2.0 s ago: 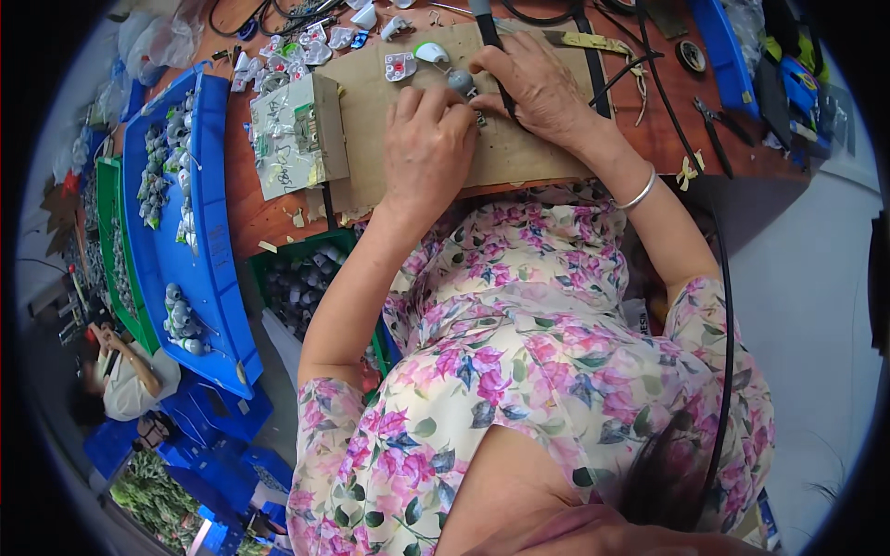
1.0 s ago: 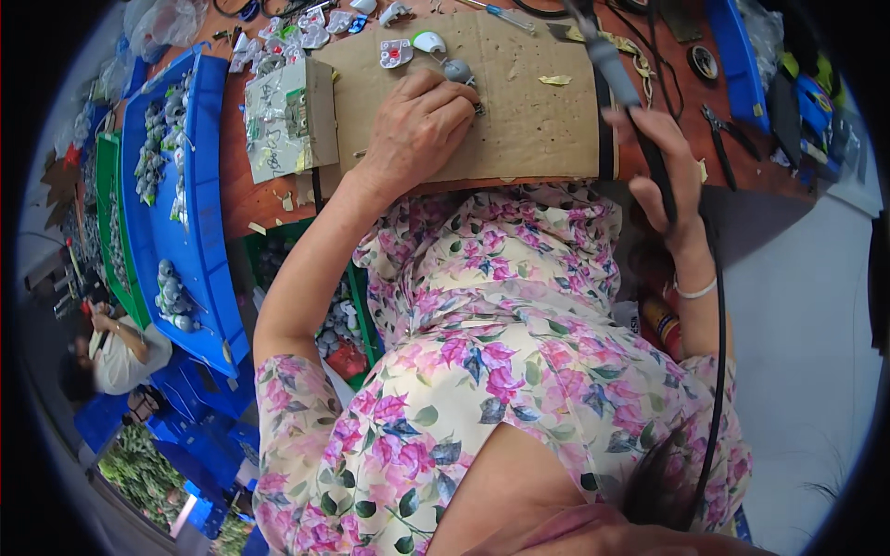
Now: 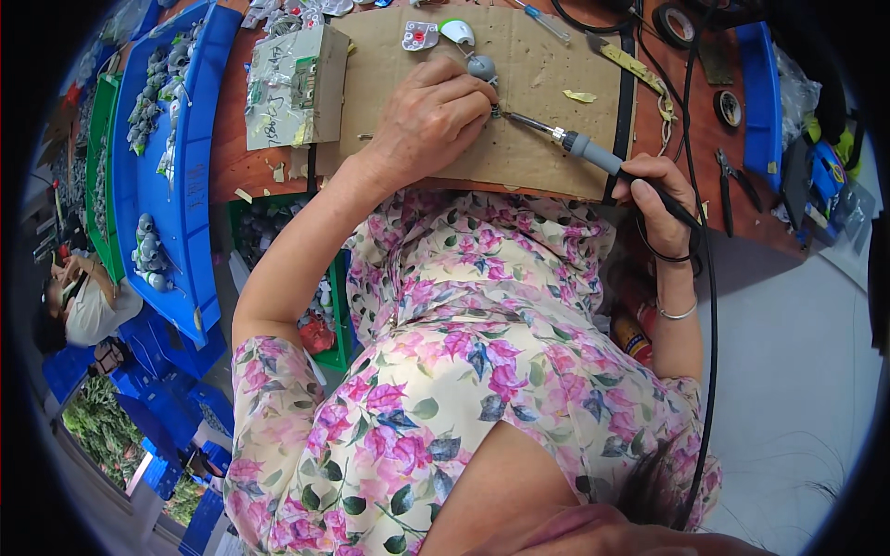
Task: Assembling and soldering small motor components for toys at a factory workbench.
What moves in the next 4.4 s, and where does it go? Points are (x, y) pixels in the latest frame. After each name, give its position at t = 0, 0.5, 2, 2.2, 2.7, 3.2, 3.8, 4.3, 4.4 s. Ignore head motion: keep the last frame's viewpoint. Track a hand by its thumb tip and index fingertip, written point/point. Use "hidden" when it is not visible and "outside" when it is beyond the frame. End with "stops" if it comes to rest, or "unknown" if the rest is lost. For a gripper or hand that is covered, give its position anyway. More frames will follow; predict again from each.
grey and black soldering iron: (597, 154) (602, 153) (601, 135) (602, 135) (603, 135) (602, 136) (605, 139) (610, 105) (595, 95)
right hand: (641, 184)/(629, 168) (650, 183)/(636, 168) (659, 146)/(639, 141) (659, 146)/(640, 141) (659, 146)/(640, 141) (659, 146)/(640, 141) (662, 149)/(643, 144) (632, 173)/(629, 147) (617, 173)/(616, 147)

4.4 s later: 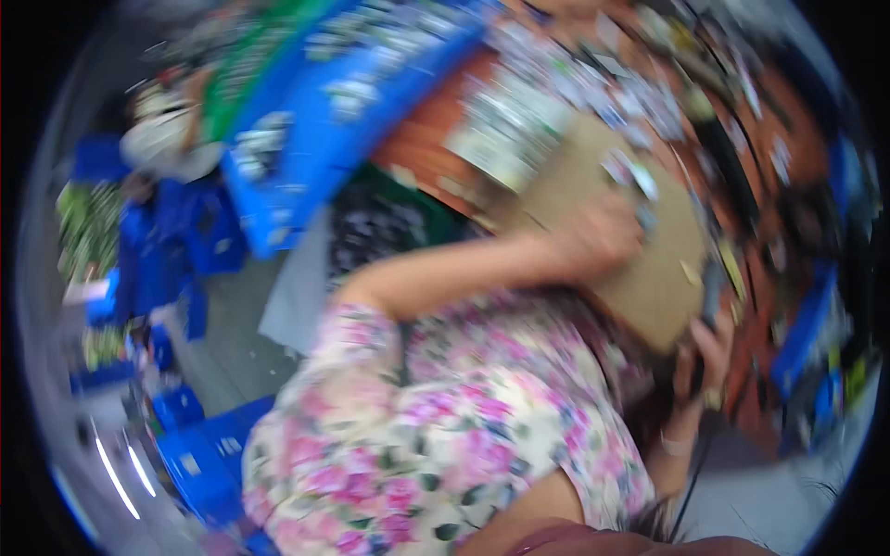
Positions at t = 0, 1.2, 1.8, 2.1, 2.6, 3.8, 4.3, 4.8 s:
grey and black soldering iron: (712, 285) (693, 214) (699, 210) (705, 217) (702, 207) (757, 247) (699, 205) (710, 229)
large grey toy joint with metal rod: hidden hidden hidden hidden (611, 220) (615, 239) (615, 231) (620, 261)
left hand: (630, 257)/(629, 253) (658, 247)/(650, 242) (650, 243)/(646, 235) (648, 244)/(645, 236) (638, 234)/(634, 224) (636, 224)/(635, 217) (636, 241)/(637, 233) (631, 261)/(644, 245)
right hand: (694, 344)/(704, 327) (658, 255)/(662, 245) (660, 251)/(667, 242) (663, 252)/(668, 241) (654, 248)/(667, 241) (686, 266)/(700, 267) (659, 251)/(663, 248) (658, 265)/(665, 266)

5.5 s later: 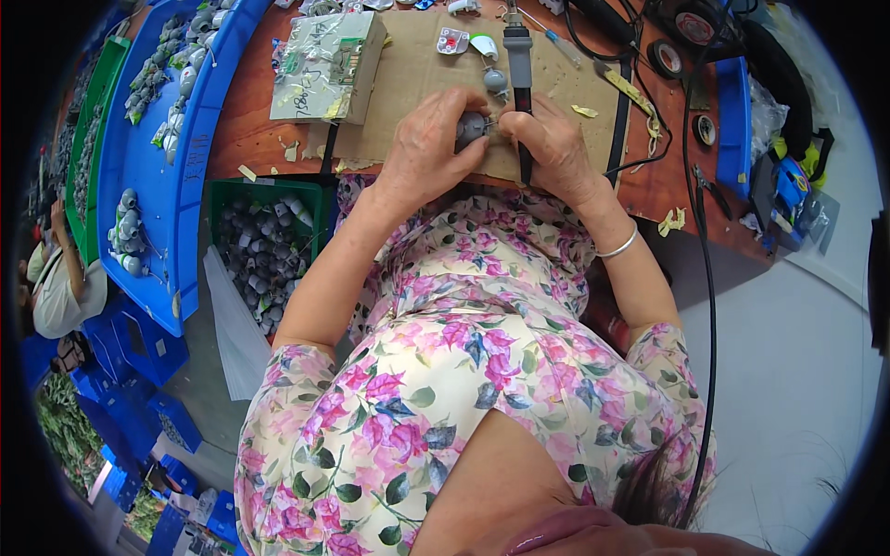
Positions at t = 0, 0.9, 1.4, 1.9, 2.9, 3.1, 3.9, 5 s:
grey and black soldering iron: (520, 65) (554, 63) (572, 72) (559, 84) (561, 194) (562, 193) (561, 190) (593, 182)
left hand: (486, 136)/(485, 104) (489, 138)/(496, 104) (514, 132)/(516, 126) (502, 137)/(512, 132) (491, 134)/(498, 132) stops
right hand: (522, 139)/(516, 127) (540, 131)/(538, 123) (542, 135)/(546, 128) (540, 148)/(542, 137) (588, 238)/(582, 225) (588, 236)/(582, 223) (588, 235)/(581, 220) (601, 226)/(605, 215)

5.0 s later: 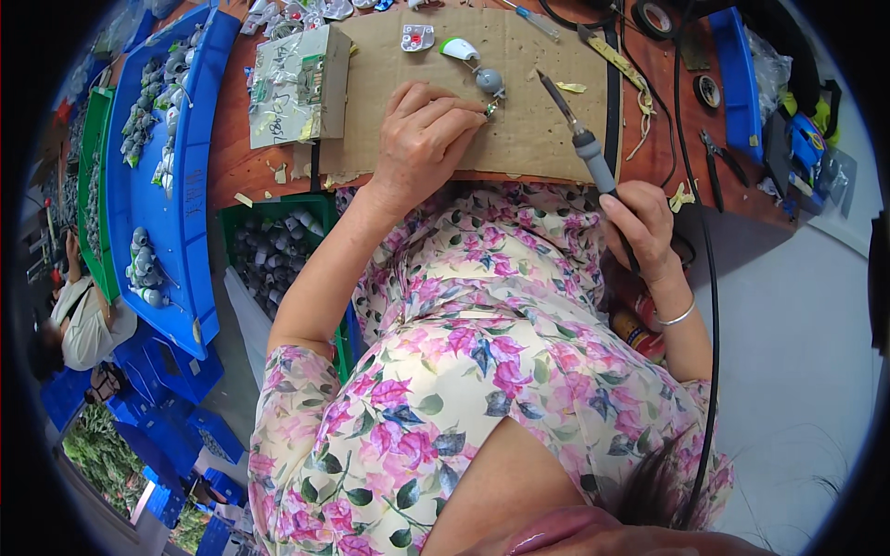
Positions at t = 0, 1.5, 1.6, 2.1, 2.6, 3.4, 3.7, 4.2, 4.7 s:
grey and black soldering iron: (595, 164) (443, 6) (446, 4) outside outside outside outside outside outside
small grey toy joint with white-green tip: (487, 78) (447, 81) (449, 79) (467, 69) (457, 63) (454, 61) (457, 55) (453, 58) (461, 67)
left hand: (479, 125)/(481, 122) (422, 91)/(425, 87) (420, 87)/(423, 82) (427, 69)/(427, 66) (447, 69)/(436, 72) (442, 56)/(440, 76) (442, 55)/(440, 71) (439, 73)/(432, 68) (441, 82)/(435, 72)
right hand: (609, 210)/(610, 199) (452, 88)/(443, 66) (456, 87)/(447, 64) (482, 80)/(469, 59) (479, 73)/(472, 51) (462, 66)/(458, 42) (465, 66)/(463, 44) (473, 66)/(452, 42) (480, 64)/(460, 51)

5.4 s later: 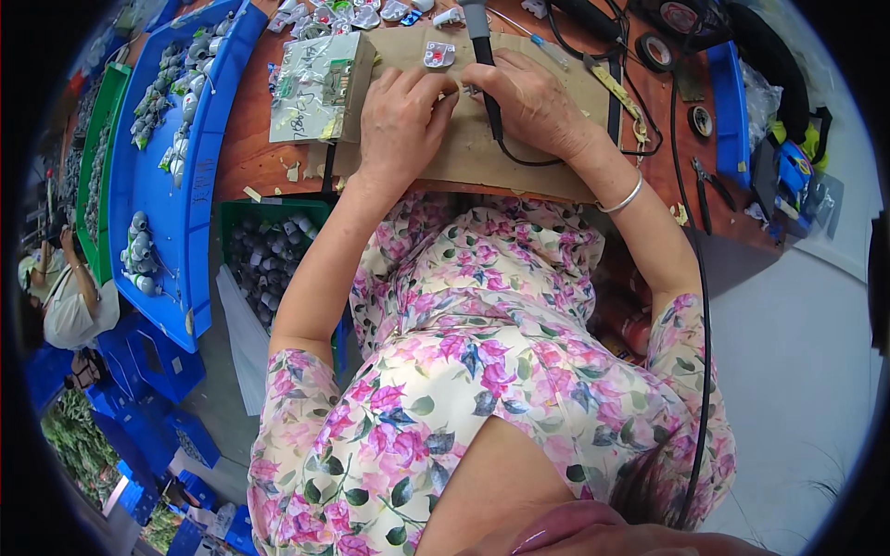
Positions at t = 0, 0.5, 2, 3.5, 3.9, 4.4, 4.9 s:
grey and black soldering iron: (477, 21) (486, 20) (493, 14) (480, 33) (504, 21) hidden hidden
small grey toy joint with white-green tip: (474, 88) (478, 87) hidden (477, 98) (486, 91) (498, 92) (498, 92)
left hand: (455, 99)/(455, 87) (463, 86)/(457, 92) (472, 75)/(467, 89) (464, 109)/(450, 102) (467, 115)/(456, 108) (470, 123)/(464, 111) (450, 123)/(452, 84)
right hand: (492, 91)/(474, 75) (490, 91)/(480, 74) (480, 90)/(480, 74) (489, 106)/(485, 91) (501, 97)/(508, 71) outside (610, 95)/(608, 81)

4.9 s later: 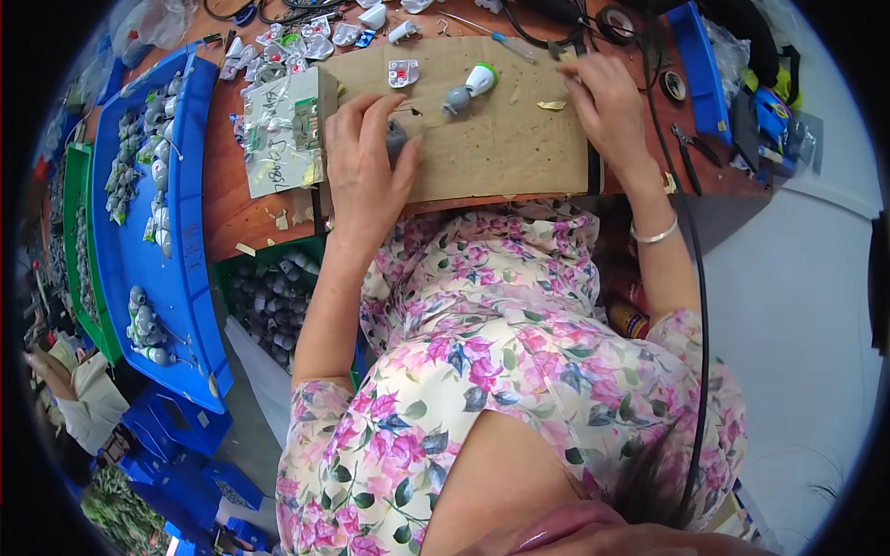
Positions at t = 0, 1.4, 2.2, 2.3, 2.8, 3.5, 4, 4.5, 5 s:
large grey toy joint with metal rod: (395, 140) (393, 107) (387, 114) (383, 117) (380, 124) stops
blade wrapped in yellow tape: (570, 64) (570, 64) (577, 70) (569, 87) (473, 157) (480, 165) (482, 162) stops
yellow tape scrap: (552, 106) (552, 106) (552, 106) (552, 106) (552, 106) (552, 106) (552, 106) (544, 104) (466, 138)
left hand: (418, 141)/(411, 102) (455, 138)/(449, 131) (459, 141)/(457, 133) (456, 143)/(455, 136) (448, 146)/(447, 141) (438, 173)/(449, 144) (441, 179)/(454, 148) (439, 177)/(448, 147) (447, 176)/(455, 147)
right hand: (575, 78)/(570, 64) (473, 116)/(461, 105) (591, 85)/(595, 70) (583, 106)/(587, 89) (498, 169)/(493, 145) (502, 143)/(455, 132) (506, 140)/(461, 126) (565, 104)/(572, 99) (481, 132)/(494, 127)

